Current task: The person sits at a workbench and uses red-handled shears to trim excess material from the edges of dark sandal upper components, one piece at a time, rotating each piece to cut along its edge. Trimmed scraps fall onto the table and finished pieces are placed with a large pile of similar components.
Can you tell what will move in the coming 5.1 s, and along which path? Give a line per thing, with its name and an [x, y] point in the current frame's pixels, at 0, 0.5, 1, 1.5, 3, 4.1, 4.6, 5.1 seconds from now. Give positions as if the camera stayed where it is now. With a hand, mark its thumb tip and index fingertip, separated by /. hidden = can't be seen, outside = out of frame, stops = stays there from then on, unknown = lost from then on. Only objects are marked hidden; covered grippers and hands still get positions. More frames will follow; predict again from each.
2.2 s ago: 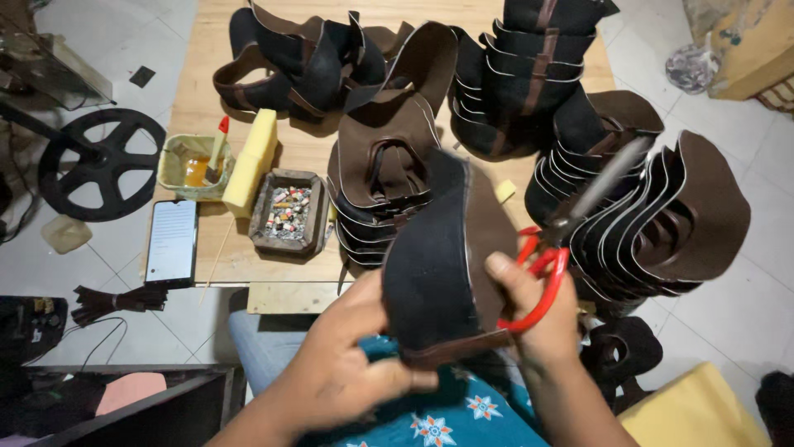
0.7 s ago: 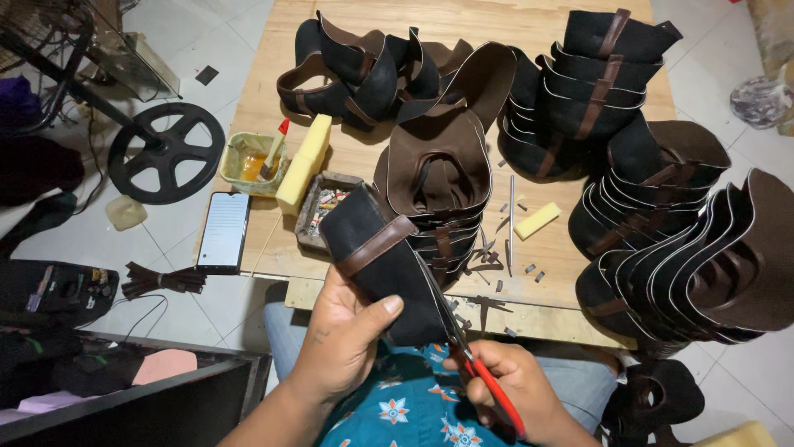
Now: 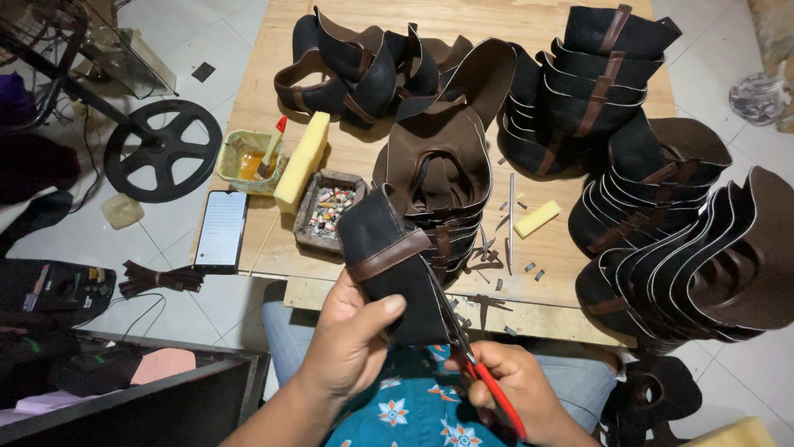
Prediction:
red-handled shears: [462, 345] [460, 341] [462, 338] [466, 338] [596, 333] [586, 298] [544, 297] [459, 336]
black and brown sandal upper: [395, 267] [395, 268] [406, 273] [415, 288] [504, 266] [533, 210] stops
black and brown sandal upper: [437, 158] [437, 158] [437, 158] [437, 158] [437, 158] [459, 196] [460, 246] [385, 278]
left hand: [392, 298]/[398, 247] [391, 284]/[398, 248] [408, 297]/[411, 262] [422, 310]/[421, 271] [463, 371]/[479, 326] [448, 278]/[463, 267] [467, 380]/[456, 317] [400, 298]/[394, 246]
right hand: [468, 392]/[450, 369] [476, 380]/[449, 372] [467, 382]/[452, 365] [479, 379]/[459, 372] [523, 367]/[530, 330] [523, 318]/[535, 281] [493, 345]/[488, 302] [481, 377]/[444, 359]

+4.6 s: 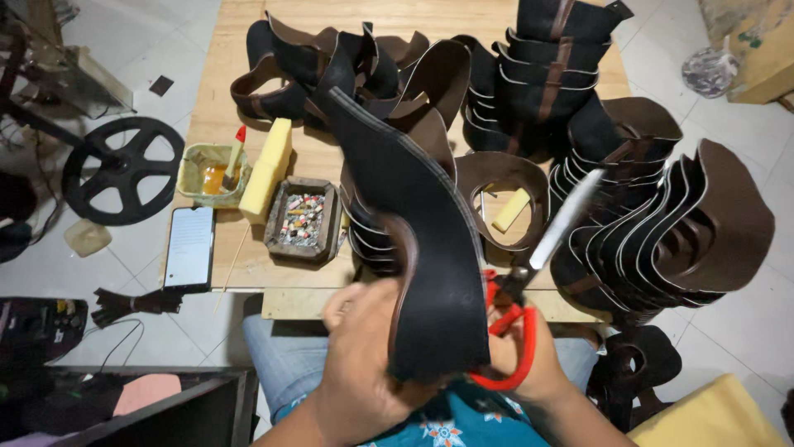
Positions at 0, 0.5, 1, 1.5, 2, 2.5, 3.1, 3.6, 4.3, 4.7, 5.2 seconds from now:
red-handled shears: [516, 283] [437, 331] [437, 336] [440, 335] [436, 331] [435, 328] [437, 328] [444, 331] [440, 335] [490, 305] [529, 225]
black and brown sandal upper: [428, 242] [354, 282] [347, 270] [363, 277] [365, 281] [365, 280] [374, 286] [388, 301] [372, 302] [367, 276] [534, 162]
left hand: [445, 374]/[428, 314] [372, 300]/[362, 248] [367, 284]/[355, 241] [372, 299]/[365, 247] [369, 297]/[376, 259] [365, 293]/[374, 246] [378, 300]/[377, 251] [395, 320]/[390, 267] [379, 316]/[371, 256] [412, 367]/[411, 324] [395, 263]/[394, 236]
right hand: [471, 336]/[464, 294] [460, 369]/[425, 354] [448, 373]/[434, 369] [443, 364]/[430, 363] [456, 357]/[425, 364] [460, 352]/[432, 372] [450, 352]/[437, 366] [451, 360]/[423, 353] [438, 372]/[431, 360] [466, 359]/[462, 325] [529, 247]/[537, 221]

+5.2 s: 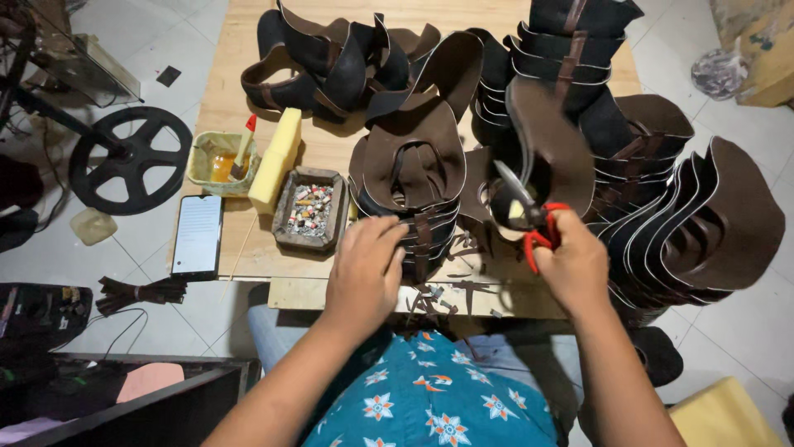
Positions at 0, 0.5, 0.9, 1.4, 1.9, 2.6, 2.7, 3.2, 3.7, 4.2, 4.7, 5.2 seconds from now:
red-handled shears: [537, 220] [528, 250] [514, 266] [506, 287] [434, 317] [436, 318] [437, 318] [436, 316] [441, 320] [439, 316] [438, 317] [443, 321]
black and brown sandal upper: [546, 155] [514, 170] stops
black and brown sandal upper: [412, 155] [414, 151] [435, 209] [397, 249] [360, 263] [343, 237] [344, 235] [356, 240] [363, 249] [375, 265] [380, 277] [383, 276]
left hand: [404, 253]/[404, 226] [395, 176]/[398, 174] [453, 279]/[465, 267] [438, 352]/[438, 317] [378, 283]/[363, 242] [370, 256]/[348, 217] [371, 256]/[355, 219] [388, 269]/[379, 229] [349, 257]/[364, 217] [373, 277]/[371, 234] [380, 283]/[382, 240] [390, 286]/[381, 245]
right hand: [536, 242]/[545, 216] [511, 276]/[522, 250] [486, 303]/[493, 271] [468, 328]/[465, 292] [449, 349]/[426, 347] [447, 349]/[435, 354] [448, 352]/[435, 355] [456, 345]/[433, 355] [454, 347]/[440, 355] [449, 351]/[434, 349] [461, 347]/[433, 355] [450, 348]/[440, 356]

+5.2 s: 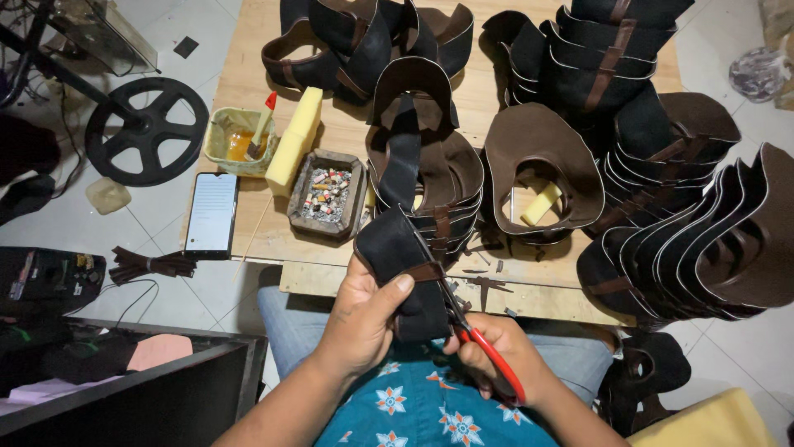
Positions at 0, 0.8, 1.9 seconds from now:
red-handled shears: [458, 318] [471, 307] [483, 280]
black and brown sandal upper: [404, 272] [399, 269] [361, 246]
left hand: [408, 280]/[401, 237] [408, 283]/[396, 232] [405, 316]/[402, 280]
right hand: [464, 347]/[452, 352] [469, 337]/[454, 329] [508, 292]/[507, 267]

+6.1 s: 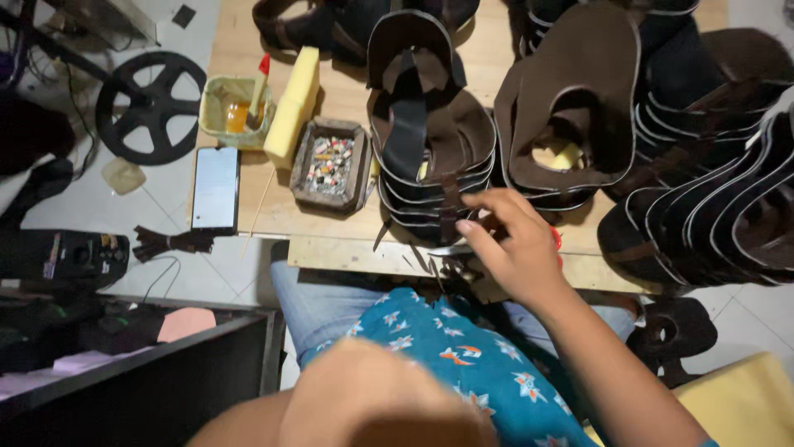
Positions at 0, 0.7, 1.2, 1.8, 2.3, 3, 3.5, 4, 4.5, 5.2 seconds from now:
red-handled shears: [555, 246] [555, 246] [555, 246] [493, 250] [499, 257] [478, 296] [478, 294] [474, 294] stops
black and brown sandal upper: [408, 124] [437, 99] [457, 97] [316, 262] [371, 235] [391, 217] [395, 215] [396, 215] [401, 222] [387, 212]
left hand: [449, 438]/[444, 424] [420, 236]/[379, 175] [429, 217]/[427, 183] [399, 362]/[352, 263] [387, 262]/[379, 219] [422, 236]/[398, 193] [427, 236]/[405, 193] [426, 244]/[405, 193] [378, 226]/[380, 179] [382, 219]/[381, 175]
right hand: [464, 229]/[469, 200] [451, 148]/[458, 135] [494, 118]/[512, 111] [514, 250]/[523, 233] [524, 281]/[530, 250] [487, 333]/[472, 316] [492, 329]/[472, 321] [491, 327]/[468, 323] [496, 325]/[470, 323] [478, 324]/[473, 318]

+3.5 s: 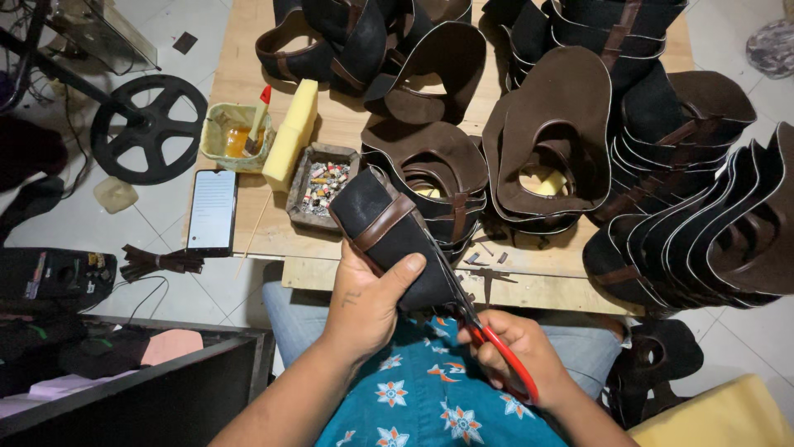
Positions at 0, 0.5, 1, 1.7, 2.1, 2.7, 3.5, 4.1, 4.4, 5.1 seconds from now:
red-handled shears: [469, 315] [465, 315] [465, 315] [462, 310] [462, 316] [520, 259] [499, 275] [496, 260] [493, 258] [464, 241]
black and brown sandal upper: [390, 238] [390, 238] [395, 246] [381, 236] [379, 240] [403, 255] [388, 265] [407, 267] [402, 263] [380, 275]
left hand: [420, 259]/[399, 218] [419, 267]/[399, 218] [373, 249]/[375, 205] [377, 243]/[377, 201] [377, 243]/[373, 206] [435, 308]/[436, 266] [405, 270]/[403, 247] [427, 304]/[400, 246] [455, 325]/[404, 274] [391, 299]/[367, 283]
right hand: [483, 350]/[464, 343] [481, 348]/[459, 345] [486, 346]/[461, 345] [469, 345]/[464, 339] [466, 348]/[465, 342] [464, 285]/[487, 257] [469, 306]/[478, 281] [458, 301]/[465, 266] [451, 297]/[462, 264] [418, 299]/[430, 261]

